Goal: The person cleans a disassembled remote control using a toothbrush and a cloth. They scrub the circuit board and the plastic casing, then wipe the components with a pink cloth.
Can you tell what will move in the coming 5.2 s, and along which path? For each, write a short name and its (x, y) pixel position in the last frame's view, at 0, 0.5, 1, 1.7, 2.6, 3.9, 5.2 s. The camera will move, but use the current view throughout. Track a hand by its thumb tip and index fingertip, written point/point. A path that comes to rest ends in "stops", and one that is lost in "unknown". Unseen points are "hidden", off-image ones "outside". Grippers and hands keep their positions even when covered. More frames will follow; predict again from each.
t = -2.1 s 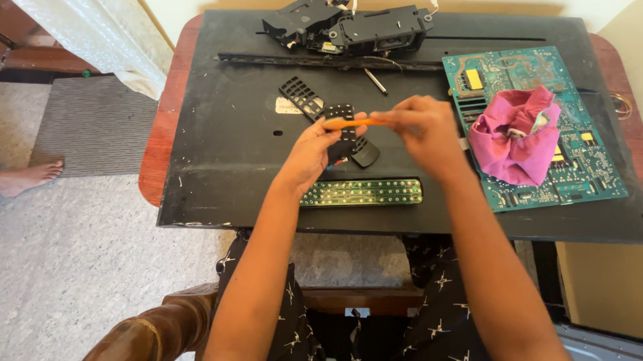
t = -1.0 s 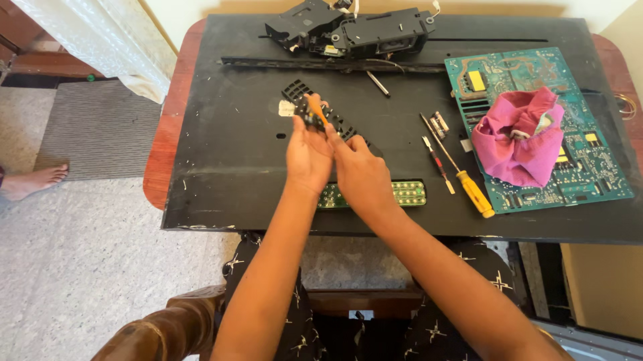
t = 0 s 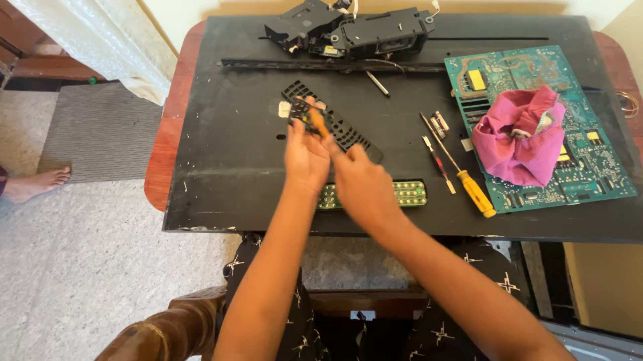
orange toothbrush: (327, 136) (319, 146) (328, 137) (326, 127) (336, 120) (315, 141) (320, 138)
left hand: (296, 119)/(302, 101) (296, 118)/(305, 101) (289, 118)/(293, 99) (280, 116)/(296, 96) (287, 117)/(303, 96) (274, 114)/(291, 94) (276, 113)/(295, 95)
right hand: (338, 166)/(327, 139) (332, 178)/(322, 147) (341, 169)/(327, 136) (339, 161)/(328, 129) (344, 152)/(335, 121) (330, 173)/(317, 142) (335, 165)/(322, 136)

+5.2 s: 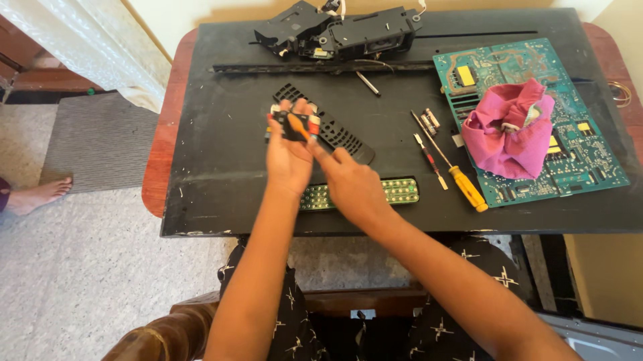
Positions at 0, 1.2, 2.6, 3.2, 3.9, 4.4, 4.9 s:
orange toothbrush: (310, 141) (314, 126) (307, 146) (311, 147) (329, 123) (315, 138) (325, 120)
black rubber remote keypad: (294, 124) (303, 125) (303, 124) (303, 124) (311, 134) (310, 131) (319, 132)
left hand: (267, 119)/(285, 101) (279, 122)/(295, 100) (279, 120)/(300, 98) (269, 121)/(290, 98) (279, 119)/(300, 100) (277, 121)/(298, 101) (288, 121)/(311, 106)
right hand: (326, 168)/(312, 140) (335, 156)/(317, 128) (331, 164)/(310, 144) (333, 165)/(312, 144) (346, 148)/(328, 118) (330, 155)/(309, 130) (342, 143)/(325, 119)

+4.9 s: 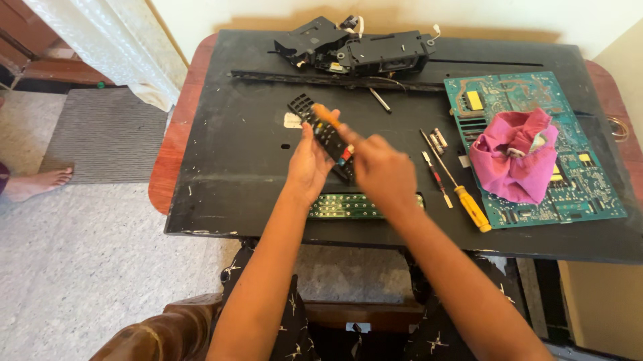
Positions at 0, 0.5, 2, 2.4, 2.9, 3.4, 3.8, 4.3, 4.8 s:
orange toothbrush: (342, 128) (365, 129) (313, 149) (314, 148) (333, 135) (310, 158) (311, 165) (309, 156) (319, 158)
black rubber remote keypad: (332, 139) (324, 137) (296, 126) (299, 126) (303, 127) (274, 131) (271, 132) (286, 130) (306, 129)
left hand: (303, 126)/(326, 114) (286, 125)/(317, 112) (275, 126)/(282, 104) (277, 124)/(283, 102) (277, 126)/(285, 105) (248, 128)/(254, 107) (252, 128)/(259, 107) (262, 124)/(271, 106) (282, 129)/(285, 109)
right hand: (356, 152)/(342, 127) (370, 143)/(373, 114) (328, 178)/(315, 145) (328, 175)/(318, 142) (345, 165)/(335, 130) (324, 186)/(315, 154) (324, 189)/(315, 159) (324, 186)/(314, 154) (334, 196)/(325, 157)

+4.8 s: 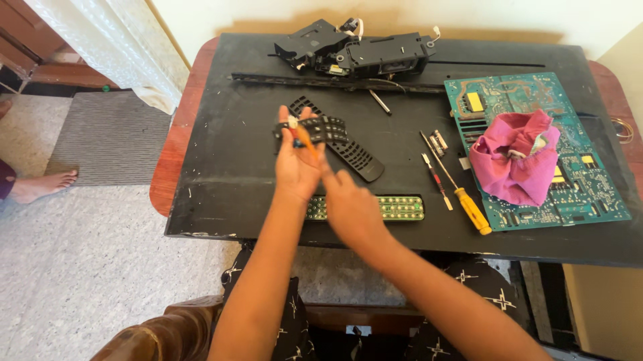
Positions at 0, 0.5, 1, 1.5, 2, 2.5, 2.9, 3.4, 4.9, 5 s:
orange toothbrush: (318, 157) (344, 149) (357, 142) (356, 138) (354, 139) (326, 148) (326, 140) (324, 142) (311, 155) (311, 155)
black rubber remote keypad: (305, 129) (303, 129) (307, 128) (320, 131) (312, 129) (281, 131) (308, 129) (308, 130) (285, 129) (284, 128)
left hand: (281, 129)/(284, 108) (280, 124)/(284, 103) (285, 123)/(298, 101) (299, 124)/(324, 110) (294, 124)/(313, 104) (265, 122)/(283, 106) (294, 127)/(301, 110) (303, 130)/(311, 115) (288, 127)/(290, 113) (287, 127)/(288, 113)
right hand: (333, 196)/(324, 157) (366, 163)/(347, 141) (383, 148)/(360, 135) (379, 145)/(359, 132) (379, 149)/(357, 132) (341, 167)/(332, 141) (338, 172)/(330, 145) (334, 171)/(327, 146) (330, 195)/(318, 157) (328, 192)/(316, 154)

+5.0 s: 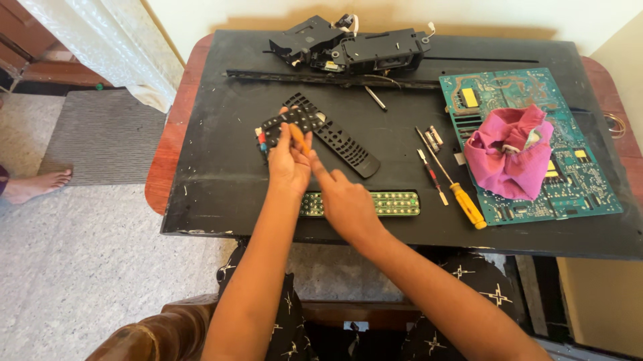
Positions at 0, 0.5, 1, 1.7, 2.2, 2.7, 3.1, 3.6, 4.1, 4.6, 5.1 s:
orange toothbrush: (308, 152) (321, 139) (327, 139) (323, 143) (328, 132) (328, 139) (319, 150) (323, 150) (322, 155) (333, 145) (335, 142)
left hand: (284, 125)/(285, 111) (291, 125)/(292, 112) (303, 131)/(308, 128) (299, 129)/(305, 129) (285, 121)/(296, 114) (308, 127)/(314, 128) (297, 125)/(306, 128) (302, 129)/(309, 130) (301, 126)/(308, 128) (307, 127)/(314, 127) (299, 128)/(302, 119)
right hand: (326, 190)/(313, 152) (334, 173)/(327, 137) (349, 176)/(332, 137) (340, 182)/(328, 145) (337, 168)/(333, 130) (339, 171)/(332, 138) (337, 189)/(322, 150) (341, 189)/(327, 151) (335, 189)/(327, 155) (342, 182)/(338, 148) (345, 176)/(340, 140)

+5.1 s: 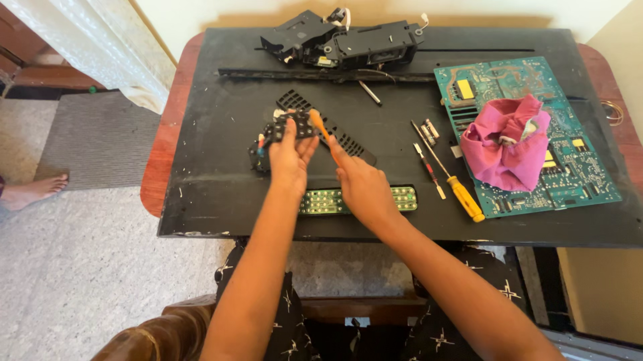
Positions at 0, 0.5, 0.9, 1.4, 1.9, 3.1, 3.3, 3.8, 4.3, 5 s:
orange toothbrush: (328, 137) (324, 137) (314, 152) (317, 152) (319, 147) (323, 142) (329, 133) (331, 130) (331, 135) (332, 136)
black rubber remote keypad: (277, 132) (275, 132) (268, 135) (272, 134) (274, 134) (282, 130) (291, 133) (298, 136) (292, 130) (299, 129)
left hand: (292, 124)/(294, 115) (293, 122)/(293, 111) (291, 124)/(292, 115) (292, 125)/(293, 113) (296, 125)/(296, 113) (294, 122)/(305, 111) (300, 124)/(319, 117) (312, 130)/(328, 128) (309, 128)/(323, 120) (294, 123)/(311, 114)
right hand: (339, 171)/(333, 135) (337, 169)/(329, 136) (330, 184)/(319, 149) (336, 189)/(321, 152) (333, 184)/(323, 147) (331, 179)/(327, 142) (335, 171)/(333, 133) (337, 165)/(336, 127) stops

